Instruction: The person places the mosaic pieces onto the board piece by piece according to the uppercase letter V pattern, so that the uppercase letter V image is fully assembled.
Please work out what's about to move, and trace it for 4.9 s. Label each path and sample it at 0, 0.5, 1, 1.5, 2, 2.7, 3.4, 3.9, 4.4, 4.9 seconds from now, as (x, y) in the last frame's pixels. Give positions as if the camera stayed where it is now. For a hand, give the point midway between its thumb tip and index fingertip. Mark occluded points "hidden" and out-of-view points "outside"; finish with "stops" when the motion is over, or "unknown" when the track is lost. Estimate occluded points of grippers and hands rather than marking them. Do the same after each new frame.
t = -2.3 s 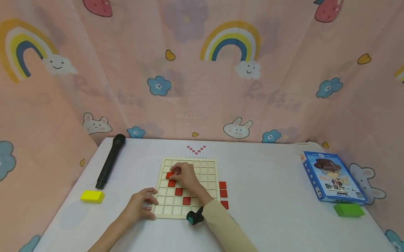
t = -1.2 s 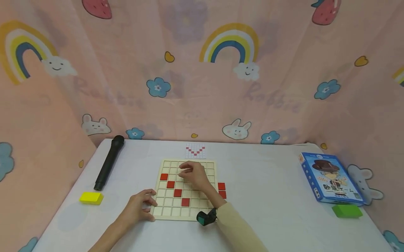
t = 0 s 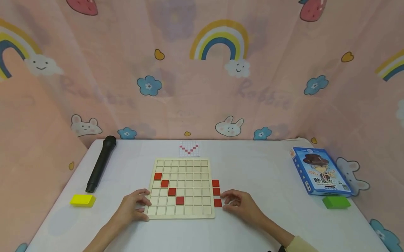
red square mosaic tile: (218, 203) (218, 203) (219, 203) (222, 202) (223, 196) (214, 193) (202, 191) (193, 192) (190, 191) (189, 192)
right hand: (228, 201) (225, 202) (226, 201) (229, 199) (230, 195) (221, 191) (209, 189) (201, 190) stops

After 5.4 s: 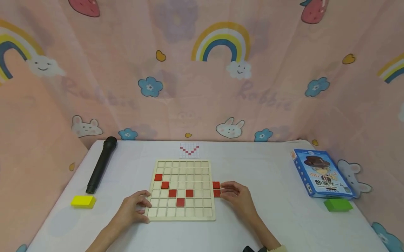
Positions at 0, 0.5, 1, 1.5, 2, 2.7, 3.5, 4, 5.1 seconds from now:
red square mosaic tile: (217, 193) (217, 193) (218, 200) (218, 199) (219, 195) (217, 187) (207, 184) (203, 184) (198, 185)
right hand: (226, 189) (227, 190) (226, 195) (227, 198) (228, 194) (227, 186) (216, 182) (211, 183) (211, 182)

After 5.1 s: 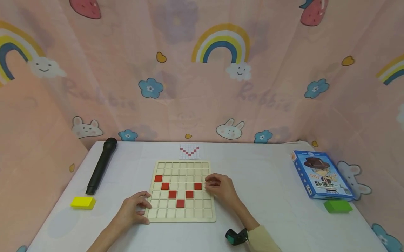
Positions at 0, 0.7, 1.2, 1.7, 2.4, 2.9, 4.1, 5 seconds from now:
red square mosaic tile: (216, 186) (216, 186) (216, 186) (219, 184) (216, 180) (213, 178) (207, 179) (207, 178)
right hand: (211, 183) (228, 183) (225, 185) (227, 183) (225, 179) (222, 176) (216, 177) (217, 175)

